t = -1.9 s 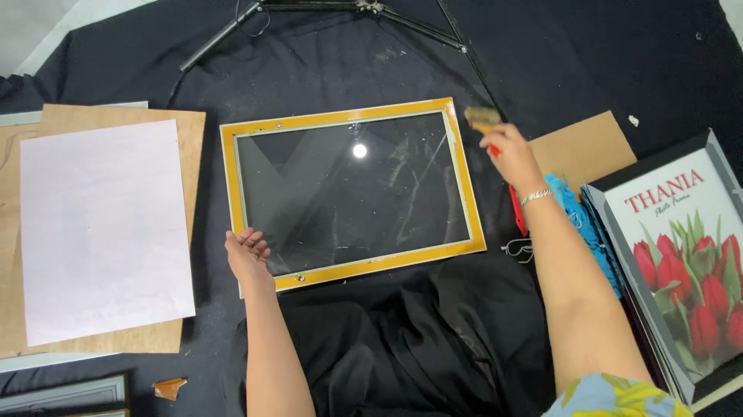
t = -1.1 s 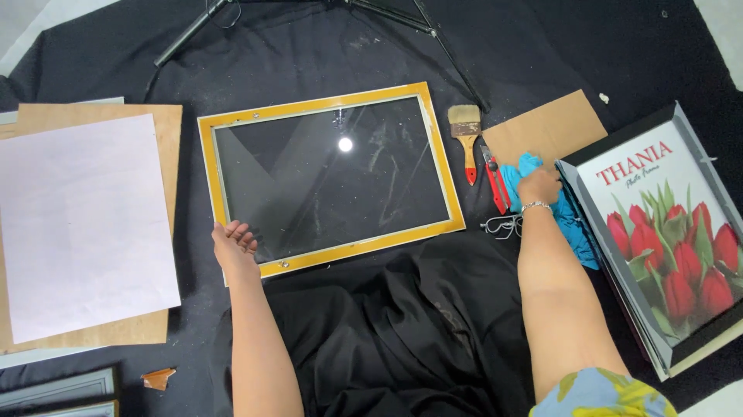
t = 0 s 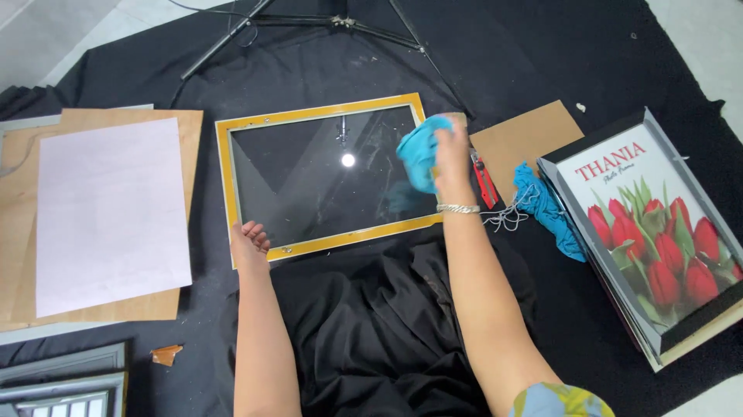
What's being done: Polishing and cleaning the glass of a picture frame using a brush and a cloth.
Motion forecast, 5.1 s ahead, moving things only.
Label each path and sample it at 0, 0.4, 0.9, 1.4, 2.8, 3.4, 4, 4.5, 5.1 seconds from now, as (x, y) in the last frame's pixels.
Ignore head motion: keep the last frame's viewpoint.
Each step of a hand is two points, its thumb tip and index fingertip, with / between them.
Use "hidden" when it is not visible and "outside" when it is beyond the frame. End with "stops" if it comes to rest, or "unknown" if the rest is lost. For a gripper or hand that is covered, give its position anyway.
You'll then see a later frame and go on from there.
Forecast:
small blue cleaning cloth: (423, 152) (381, 190) (382, 177) (405, 169) (396, 195) (298, 196) (376, 186) (393, 162) (268, 179)
yellow-bordered picture frame with glass: (331, 177) (330, 176) (335, 172) (330, 169) (324, 162) stops
left hand: (234, 222)/(250, 224) (229, 213)/(230, 216) (236, 230)/(224, 234) (239, 228)/(230, 229) (237, 216)/(220, 213) (236, 216)/(219, 213) (232, 214)/(216, 211) (234, 204)/(215, 197) (227, 201)/(214, 199)
right hand: (437, 129)/(446, 112) (383, 171)/(390, 156) (371, 197)/(381, 170) (408, 177)/(409, 166) (409, 196)/(401, 190) (303, 214)/(300, 202) (389, 189)/(380, 184) (387, 177)/(394, 165) (285, 194)/(277, 181)

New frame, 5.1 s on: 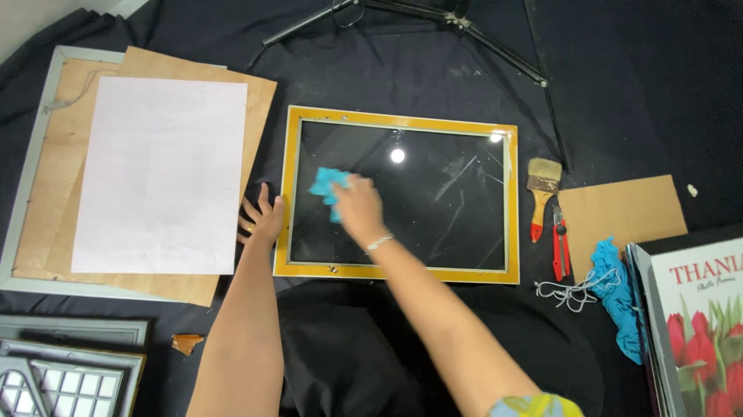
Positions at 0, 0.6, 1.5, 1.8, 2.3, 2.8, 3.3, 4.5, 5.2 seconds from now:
small blue cleaning cloth: (331, 189) (446, 164) (496, 168) (408, 147) (310, 134) (363, 145) (498, 153) (462, 155) (310, 139)
right hand: (341, 202)/(335, 185) (437, 179)/(444, 163) (499, 177)/(502, 159) (405, 162)/(402, 151) (312, 144)/(307, 135) (368, 148)/(359, 137) (500, 154)/(506, 144) (470, 151)/(473, 146) (304, 142)/(301, 128)

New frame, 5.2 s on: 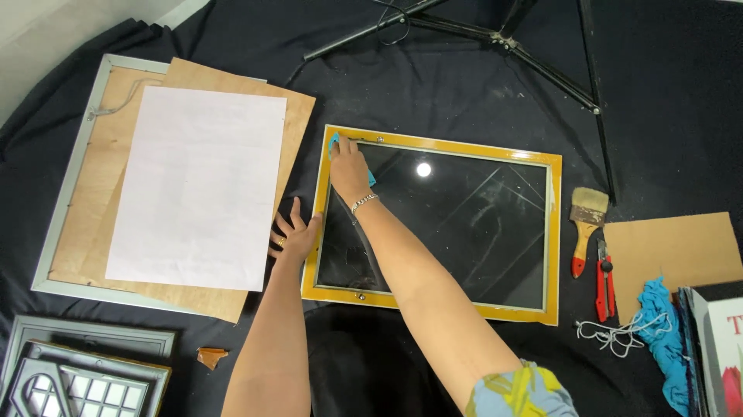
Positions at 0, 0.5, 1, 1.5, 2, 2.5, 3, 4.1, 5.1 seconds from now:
small blue cleaning cloth: (344, 154) (475, 183) (461, 170) (331, 186) (519, 212) (401, 194) (381, 219) (325, 227) (389, 229)
right hand: (338, 157)/(335, 143) (481, 187)/(482, 174) (456, 184)/(459, 170) (335, 197)/(330, 181) (524, 221)/(529, 206) (395, 207)/(395, 193) (391, 225)/(385, 216) (325, 247)/(320, 237) (389, 239)/(387, 236)

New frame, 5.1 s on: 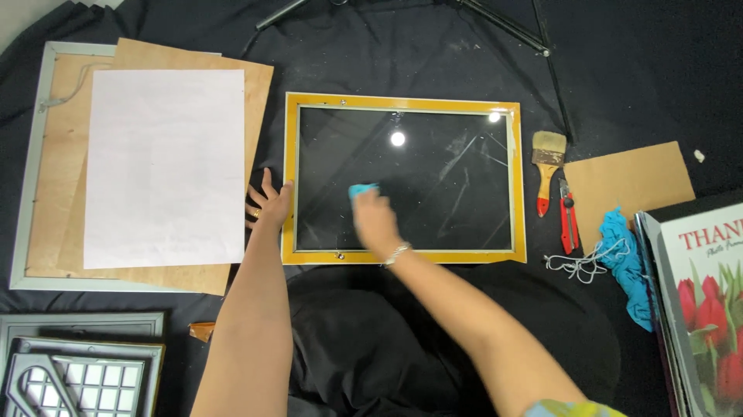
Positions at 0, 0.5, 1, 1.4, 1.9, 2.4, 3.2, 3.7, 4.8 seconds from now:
small blue cleaning cloth: (363, 195) (368, 215) (461, 213) (317, 209) (420, 223) (399, 225) (376, 233) (305, 242) (400, 240)
right hand: (364, 204)/(363, 202) (370, 207)/(376, 199) (466, 206)/(461, 206) (327, 213)/(319, 209) (433, 221)/(423, 219) (410, 230)/(401, 226) (389, 233)/(379, 235) (322, 243)/(310, 241) (414, 240)/(405, 238)

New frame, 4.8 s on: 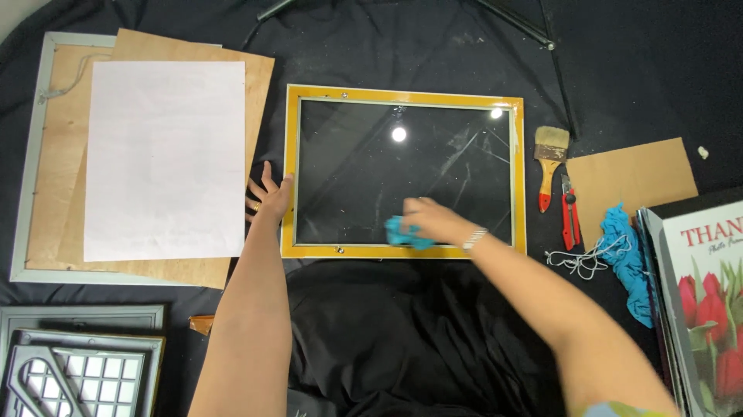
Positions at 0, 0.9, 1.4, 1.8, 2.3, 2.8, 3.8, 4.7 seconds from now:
small blue cleaning cloth: (405, 234) (296, 223) (493, 180) (400, 157) (334, 180) (498, 159) (414, 148) (301, 133)
right hand: (420, 234)/(410, 232) (310, 233)/(299, 225) (499, 183)/(503, 172) (394, 173)/(397, 159) (342, 183)/(336, 174) (499, 160)/(513, 141) (418, 154)/(416, 140) (308, 148)/(301, 136)

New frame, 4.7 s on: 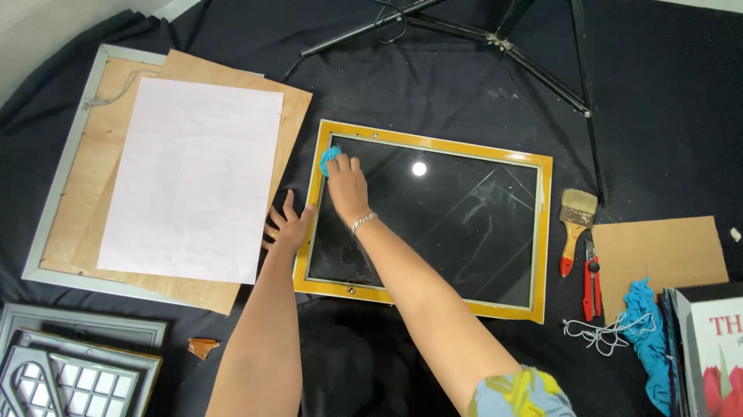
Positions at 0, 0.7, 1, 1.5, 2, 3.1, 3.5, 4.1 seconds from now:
small blue cleaning cloth: (331, 161) (528, 186) (498, 182) (517, 182) (379, 156) (471, 179) (322, 201) (517, 232)
right hand: (336, 176)/(331, 164) (533, 188)/(538, 174) (496, 185)/(505, 172) (518, 180)/(528, 168) (369, 167)/(376, 148) (456, 195)/(470, 178) (332, 217)/(320, 198) (520, 233)/(535, 221)

